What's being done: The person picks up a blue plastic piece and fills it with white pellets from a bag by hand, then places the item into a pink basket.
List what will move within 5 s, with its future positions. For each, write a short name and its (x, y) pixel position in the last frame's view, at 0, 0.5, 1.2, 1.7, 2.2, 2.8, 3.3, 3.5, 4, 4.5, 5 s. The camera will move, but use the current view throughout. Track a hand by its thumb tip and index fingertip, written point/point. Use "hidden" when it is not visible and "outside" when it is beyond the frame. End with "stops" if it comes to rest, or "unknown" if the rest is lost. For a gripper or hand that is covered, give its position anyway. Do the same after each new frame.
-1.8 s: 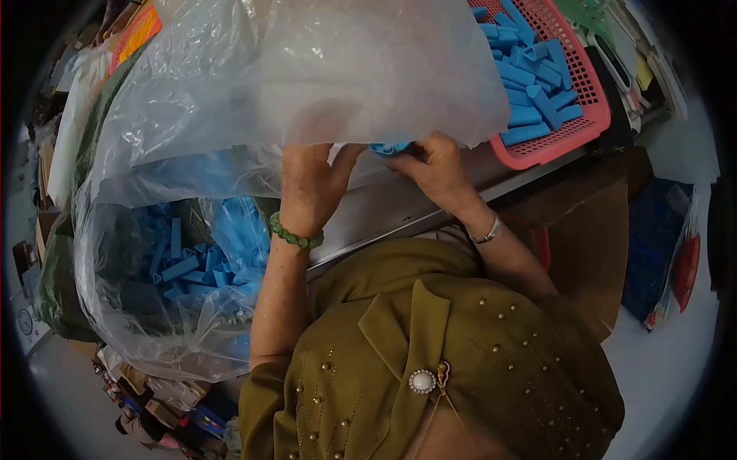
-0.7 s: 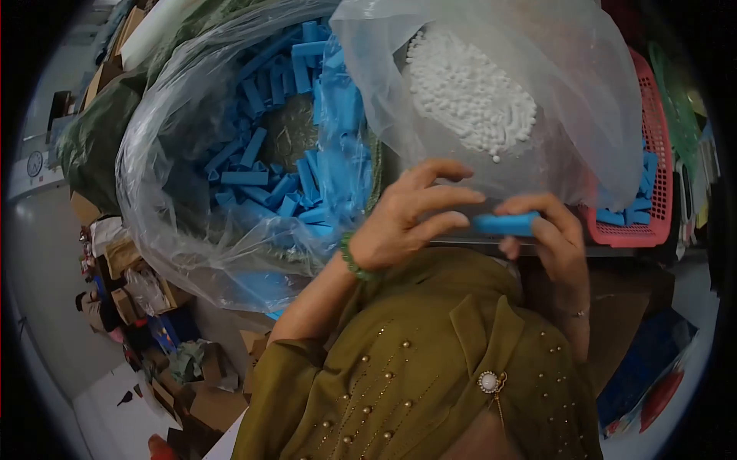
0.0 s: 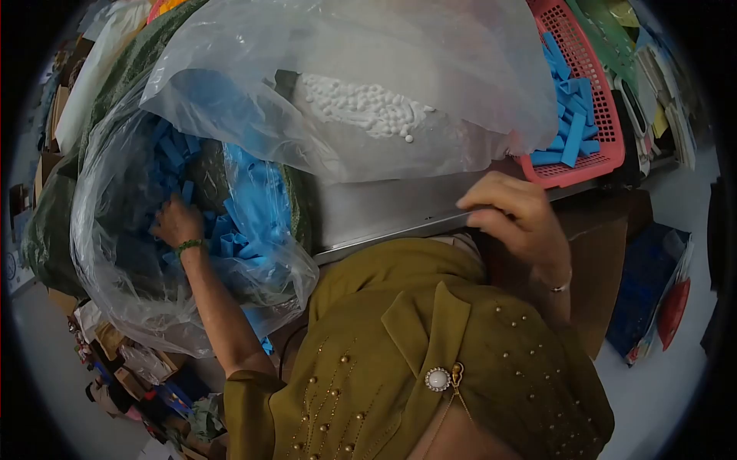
blue triangular plastic tube: hidden (330, 216) (424, 161) (428, 167) (440, 166) (439, 140) (407, 155) (397, 159) (416, 151) (441, 152) (433, 154)
left hand: (183, 208)/(176, 197) (319, 234)/(314, 208) (311, 64)/(310, 40) (328, 105)/(321, 85) (339, 140)/(332, 119) (368, 160)/(363, 130) (378, 164)/(374, 138) (376, 163)/(376, 141) (397, 154)/(402, 135) (392, 158)/(402, 141) (374, 167)/(371, 138)
right hand: (473, 213)/(470, 205) (406, 191)/(400, 162) (429, 178)/(429, 161) (435, 184)/(429, 161) (444, 184)/(442, 164) (454, 150)/(451, 143) (428, 156)/(425, 155) (416, 163)/(412, 158) (420, 166)/(419, 148) (437, 162)/(447, 152) (441, 163)/(443, 155)

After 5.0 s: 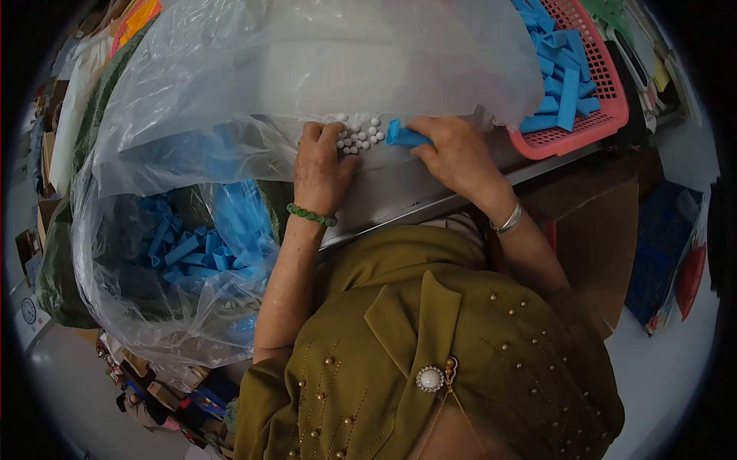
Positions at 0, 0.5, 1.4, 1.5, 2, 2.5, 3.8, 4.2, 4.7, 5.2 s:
blue triangular plastic tube: (408, 136) (369, 140) (399, 134) (403, 133) (404, 128) (408, 116) (383, 155) (488, 177) hidden hidden
left hand: (349, 158)/(341, 128) (350, 151)/(351, 129) (360, 147)/(361, 128) (366, 147)/(373, 139) (359, 131)/(351, 123) (349, 128)/(341, 116) (381, 164)/(384, 128) (367, 178)/(359, 122) (230, 216)/(240, 200) (179, 174)/(172, 176)
right hand: (418, 144)/(419, 135) (389, 141)/(386, 137) (399, 138)/(404, 133) (403, 138)/(411, 138) (399, 139)/(403, 138) (393, 132)/(397, 113) (397, 128)/(368, 134) (518, 155)/(473, 165) (579, 76)/(568, 54) (433, 211)/(423, 203)

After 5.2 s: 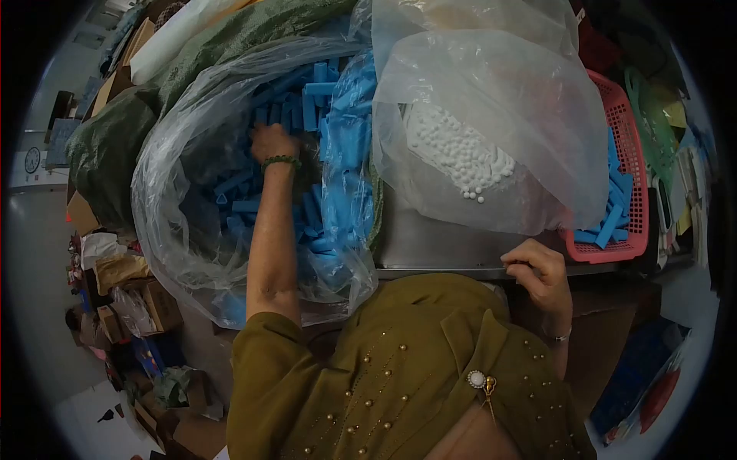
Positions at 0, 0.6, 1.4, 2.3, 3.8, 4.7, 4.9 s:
blue triangular plastic tube: hidden (271, 173) (305, 195) (417, 222) hidden (512, 223) (513, 222)
left hand: (287, 140)/(277, 137) (265, 195)/(255, 188) (291, 219)/(292, 190) (336, 243)/(342, 233) (421, 134)/(429, 129) (448, 167)/(462, 151) (462, 182)/(479, 169)
right hand: (512, 268)/(509, 260) (477, 256)/(478, 250) (355, 223)/(343, 207) (415, 245)/(412, 220) unknown

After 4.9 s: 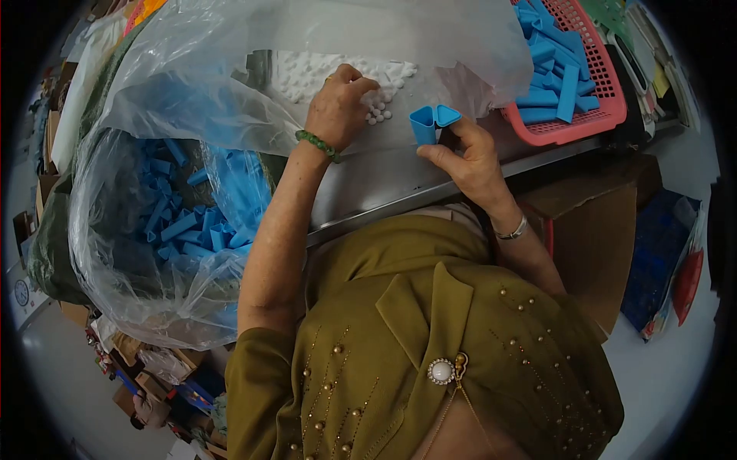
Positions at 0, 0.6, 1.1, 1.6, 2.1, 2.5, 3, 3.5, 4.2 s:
blue triangular plastic tube: (426, 125) (429, 123) (410, 94) (411, 116) (388, 128) (393, 121) (413, 115) (430, 116) (411, 117)
left hand: (358, 105)/(372, 83) (371, 135)/(380, 111) (358, 144)/(356, 112) (362, 140)/(354, 110) (361, 136)/(361, 118) (369, 133)/(364, 110) (370, 109)/(379, 83) (370, 133)/(378, 121) (348, 124)/(353, 114)
right hand: (422, 153)/(428, 130) (427, 148)/(434, 124) (424, 104)/(420, 87) (433, 113)/(423, 108) (409, 132)/(399, 119) (403, 136)/(396, 113) (414, 132)/(412, 115) (426, 131)/(436, 115) (410, 130)/(421, 126)

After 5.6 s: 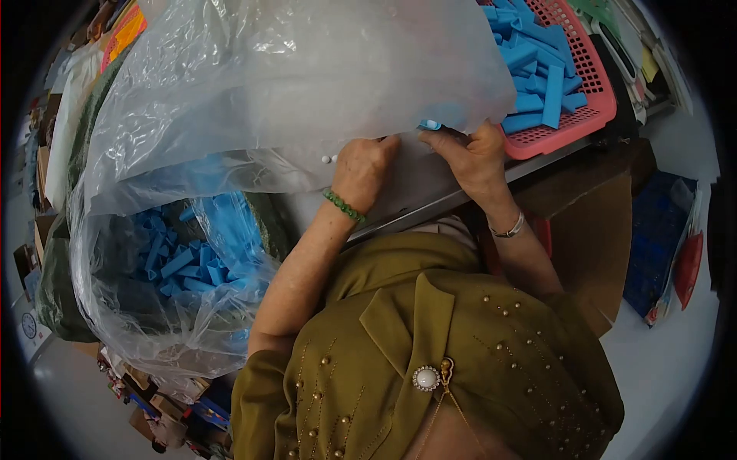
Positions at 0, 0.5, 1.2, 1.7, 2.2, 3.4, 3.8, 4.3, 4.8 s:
blue triangular plastic tube: (434, 122) (381, 141) (350, 164) (414, 211) hidden hidden hidden hidden hidden
blue triangular plastic tube: hidden hidden hidden hidden hidden (413, 134) (415, 138) (419, 144) (423, 149)
left hand: (384, 153)/(391, 144) (360, 154)/(347, 124) (365, 182)/(360, 141) (399, 212)/(385, 150) (177, 217)/(172, 204) (332, 110)/(293, 96) (397, 120)/(379, 85) (393, 117)/(368, 83) (391, 137)/(404, 116)
right hand: (422, 135)/(432, 125) (380, 159)/(386, 147) (371, 145)/(341, 150) (427, 225)/(403, 208) (571, 79)/(566, 62) (408, 150)/(412, 135) (411, 151)/(412, 130) (414, 161)/(417, 142) (418, 163)/(421, 159)

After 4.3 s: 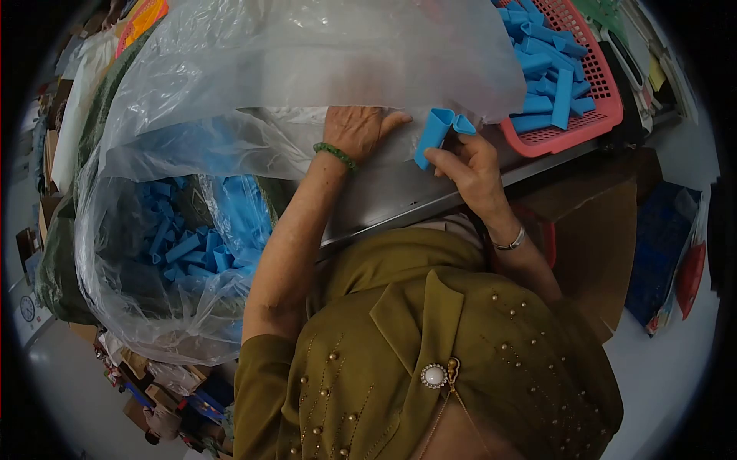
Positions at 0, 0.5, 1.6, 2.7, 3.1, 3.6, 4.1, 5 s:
blue triangular plastic tube: (433, 137) (436, 142) (413, 139) (373, 148) (382, 131) (410, 121) (409, 137) (380, 147)
left hand: (407, 112)/(383, 78) (404, 131)/(417, 112) (365, 144)/(371, 121) (353, 155)/(350, 134) (356, 148)/(353, 129) (348, 132)/(341, 110) (359, 149)/(363, 128) (353, 154)/(355, 137)
right hand: (427, 153)/(430, 136) (431, 156)/(434, 153) (427, 152)/(422, 131) (391, 151)/(387, 143) (391, 143)/(382, 123) (412, 138)/(413, 121) (419, 145)/(422, 133) (397, 154)/(390, 138)

